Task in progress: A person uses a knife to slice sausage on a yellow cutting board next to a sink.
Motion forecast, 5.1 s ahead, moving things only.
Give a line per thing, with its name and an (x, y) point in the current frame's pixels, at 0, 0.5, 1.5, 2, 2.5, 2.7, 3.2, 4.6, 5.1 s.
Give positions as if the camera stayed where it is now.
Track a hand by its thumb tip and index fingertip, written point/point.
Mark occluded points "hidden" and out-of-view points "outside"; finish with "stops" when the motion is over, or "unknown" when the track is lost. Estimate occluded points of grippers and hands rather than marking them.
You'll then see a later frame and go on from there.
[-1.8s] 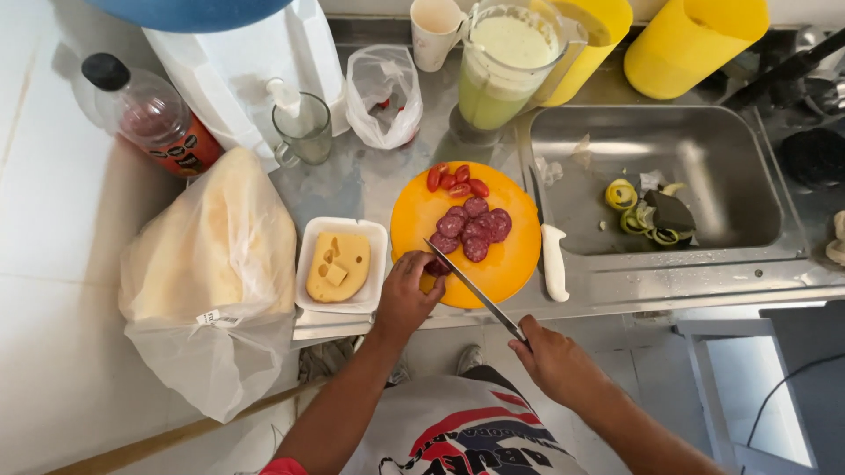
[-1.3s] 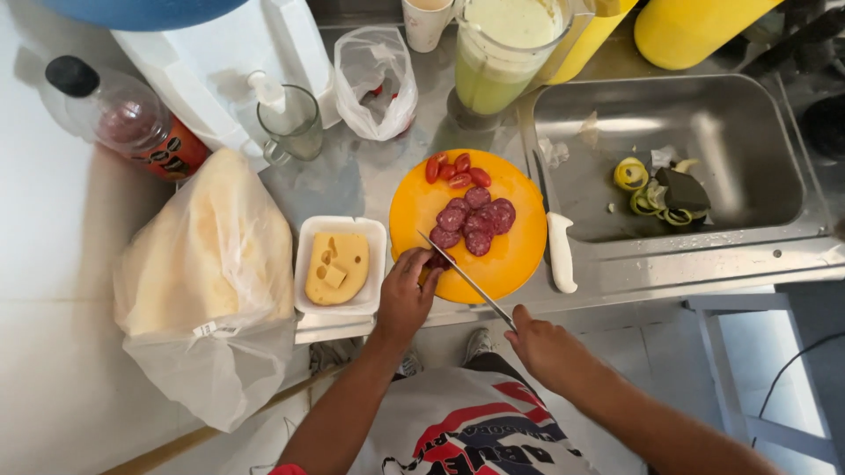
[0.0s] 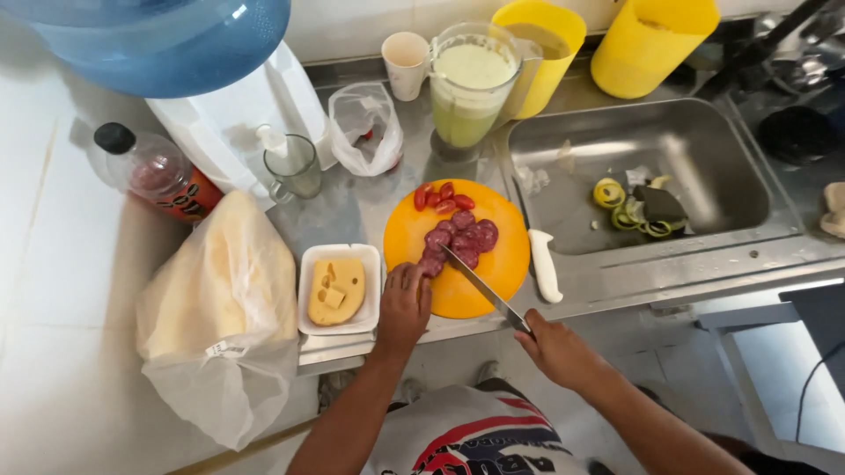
large knife with brown wooden handle: (499, 302) (498, 319) (488, 330) (486, 330) (480, 321) (478, 322) (476, 323) (452, 298) (450, 296)
sausage end piece: (420, 273) (433, 283) (437, 295) stops
left hand: (428, 281)/(423, 264) (441, 292)/(433, 274) (438, 303)/(438, 292) (438, 300)/(434, 287) (440, 298)/(434, 285) (440, 300)/(435, 286) (439, 299)/(435, 284) (438, 297)/(433, 286) (436, 299)/(431, 291)
right hand: (513, 340)/(527, 338) (511, 355)/(523, 350) (511, 363)/(520, 364) (507, 362)/(513, 368) (499, 356)/(506, 357) (493, 359)/(502, 358) (493, 356)/(500, 359) (465, 329)/(474, 322) (460, 325)/(472, 323)

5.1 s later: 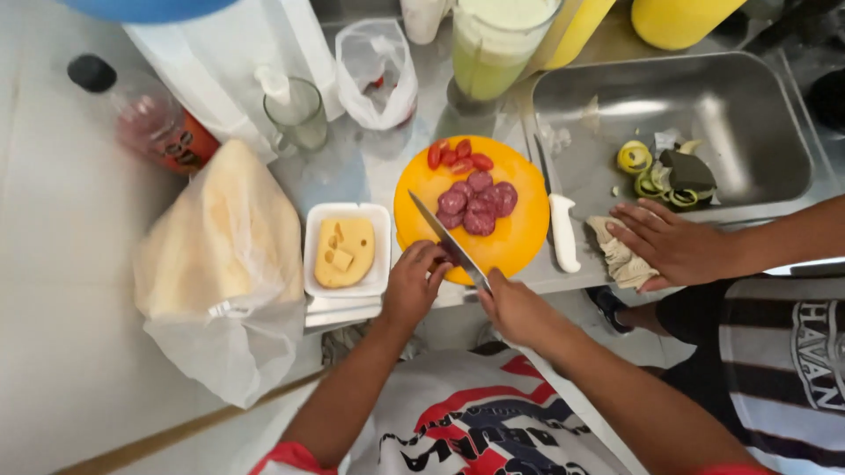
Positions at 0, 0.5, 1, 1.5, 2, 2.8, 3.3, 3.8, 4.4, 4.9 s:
large knife with brown wooden handle: (466, 261) (452, 258) (471, 276) (486, 296) (494, 309) (512, 286) (502, 284) (497, 287) (515, 267) (537, 232)
sausage end piece: (446, 256) (445, 265) (444, 255) (449, 268) (446, 269) (447, 249) (441, 250) (438, 272) (424, 259) hidden
round sausage slice: hidden hidden (459, 245) (459, 245) (459, 245) (459, 245) (459, 245) (459, 245) (459, 230) (459, 220)
left hand: (452, 264)/(446, 255) (454, 265)/(447, 257) (451, 262)/(445, 255) (454, 272)/(447, 261) (451, 267)/(443, 255) (451, 259)/(442, 243) (447, 259)/(436, 257) (448, 275)/(429, 266) (445, 245)/(444, 221) (454, 231)/(453, 225)
right hand: (475, 292)/(487, 290) (462, 285)/(473, 276) (485, 315)/(494, 311) (494, 324)/(504, 312) (509, 347)/(517, 341) (532, 310)/(542, 314) (522, 314)/(529, 316) (510, 319)/(520, 322) (525, 312)/(536, 311) (537, 286)/(552, 260)

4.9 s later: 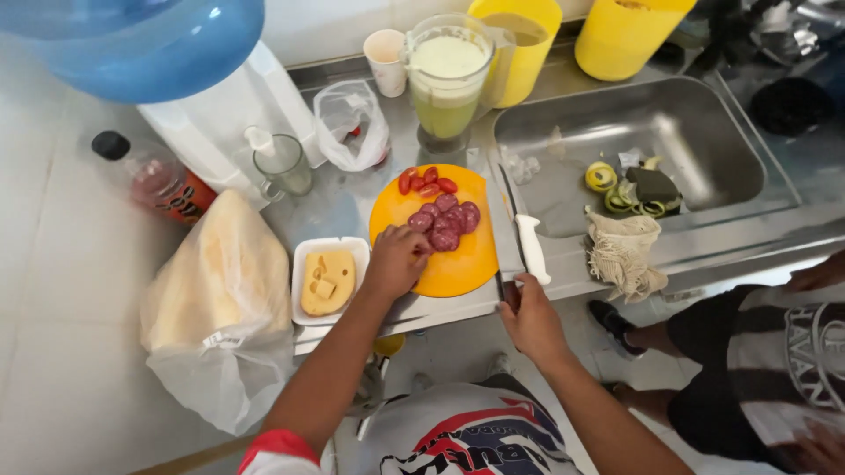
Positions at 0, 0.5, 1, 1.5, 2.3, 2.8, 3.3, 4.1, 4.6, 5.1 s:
large knife with brown wooden handle: (506, 251) (499, 237) (499, 237) (499, 237) (499, 237) (499, 237) (499, 237) (499, 237) (512, 314) (498, 395)
round sausage slice: (425, 243) (441, 270) (436, 271) (459, 222) (466, 225) (443, 237) (421, 206) hidden hidden hidden
cheese block with holes: (327, 282) (327, 282) (327, 282) (327, 282) (327, 282) (327, 282) (327, 282) (331, 265) (313, 258) (298, 278)
left hand: (428, 256)/(426, 251) (442, 270)/(440, 262) (457, 282)/(447, 257) (466, 247)/(461, 227) (482, 246)/(480, 235) (464, 261)/(464, 253) (409, 234)/(419, 219) (359, 288)/(304, 263) (349, 277)/(308, 245) (414, 268)/(407, 244)
right hand: (508, 300)/(521, 275) (463, 285)/(466, 268) (465, 278)/(466, 281) (477, 243)/(476, 232) (489, 247)/(494, 249) (521, 245)/(522, 250) (570, 240)/(580, 223) (510, 302)/(525, 267) (537, 369)/(541, 336) (530, 441)/(528, 412)

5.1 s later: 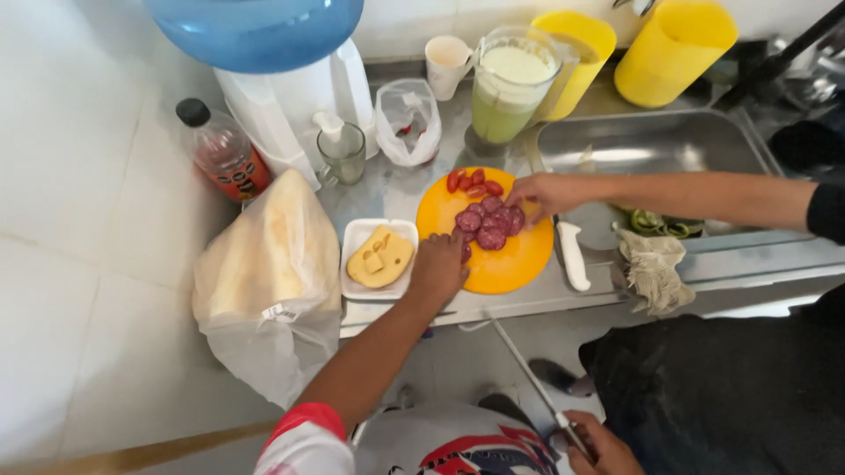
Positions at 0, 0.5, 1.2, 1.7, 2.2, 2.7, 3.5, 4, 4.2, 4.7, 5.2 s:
large knife with brown wooden handle: (541, 393) (557, 394) (532, 331) (530, 327) (515, 315) (562, 311) (441, 282) (393, 270) (399, 261) (480, 277) (532, 322)
sausage end piece: (463, 251) (440, 206) stops
cheese block with holes: (379, 259) (379, 259) (379, 259) (379, 259) (379, 259) (379, 259) (383, 253) (371, 249) (366, 238) (370, 246) (373, 252)
small square cheese piece: (374, 263) (405, 263) (447, 264) (473, 270) (477, 269) (501, 263) (524, 249) stops
left hand: (463, 265)/(458, 240) (426, 222)/(415, 193) (440, 275)/(435, 261) (476, 276)/(467, 269) (479, 279)/(472, 272) (502, 270)/(499, 254) (396, 282)/(363, 242) (397, 281)/(366, 245) (393, 277)/(362, 243) (410, 258)/(390, 210) (402, 241)/(391, 223)
right hand: (566, 442)/(562, 414) (559, 437)/(554, 416) (537, 376)/(537, 355) (534, 371)/(535, 347) (527, 366)/(537, 369) (556, 353)/(560, 367) (468, 306)/(475, 304) (446, 296)/(458, 298) (451, 281)/(463, 289) (510, 317)/(517, 331) (534, 363)/(539, 377)

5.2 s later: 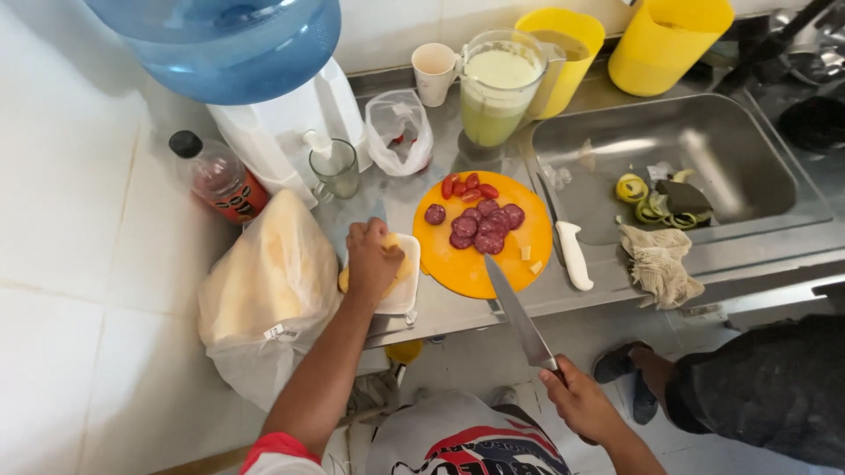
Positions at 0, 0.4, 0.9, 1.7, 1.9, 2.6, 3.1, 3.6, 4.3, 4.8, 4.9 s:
large knife with brown wooden handle: (527, 335) (502, 338) (468, 330) (520, 325) (519, 328) (513, 324) (509, 321) (502, 318) stops
long cheese strip: (392, 243) (398, 236) (372, 238) (464, 273) (468, 272) (466, 270) (468, 272) (463, 266) (462, 268) stops
left hand: (401, 253)/(389, 236) (407, 245)/(385, 222) (365, 225)/(351, 212) (474, 283)/(473, 264) (473, 283)/(474, 266) (472, 283)/(474, 271) (470, 286)/(472, 272) (466, 286)/(472, 277) (461, 283)/(466, 271) (453, 283)/(463, 269) (454, 283)/(463, 269)
right hand: (541, 369)/(547, 382) (516, 372)/(524, 379) (483, 363)/(497, 369) (534, 365)/(548, 367) (530, 367)/(542, 371) (530, 361)/(538, 365) (526, 355)/(535, 358) (513, 358)/(526, 358) stops

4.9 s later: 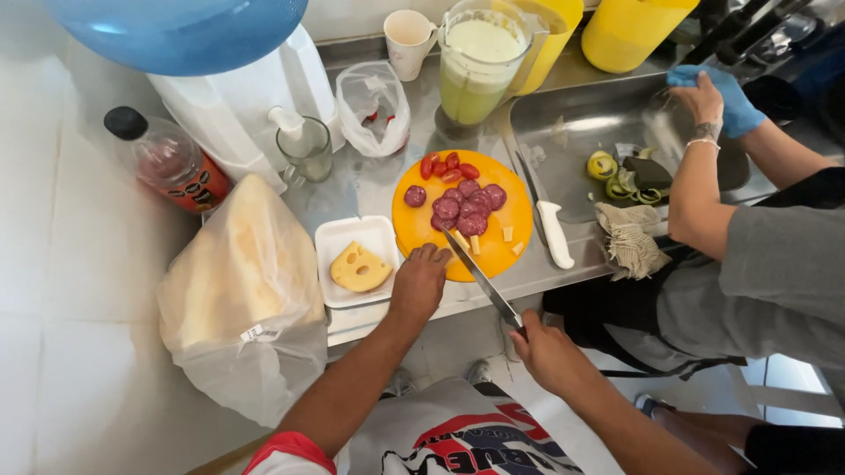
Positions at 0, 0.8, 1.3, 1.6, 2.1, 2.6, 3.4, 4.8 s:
large knife with brown wooden handle: (495, 296) (486, 298) (483, 290) (484, 288) (477, 290) (479, 292) (474, 284) (462, 281)
left hand: (441, 267)/(450, 252) (447, 269)/(449, 255) (442, 269)/(444, 257) (440, 269)/(444, 257) (437, 266)/(447, 253) (437, 269)/(446, 256) (440, 267)/(442, 262) (430, 267)/(435, 261)
right hand: (509, 334)/(520, 338) (501, 333)/(511, 333) (500, 327)/(512, 326) (502, 327)/(514, 326) (496, 326)/(506, 323) (497, 331)/(505, 324) (494, 324)/(504, 319) (479, 317)/(491, 314)

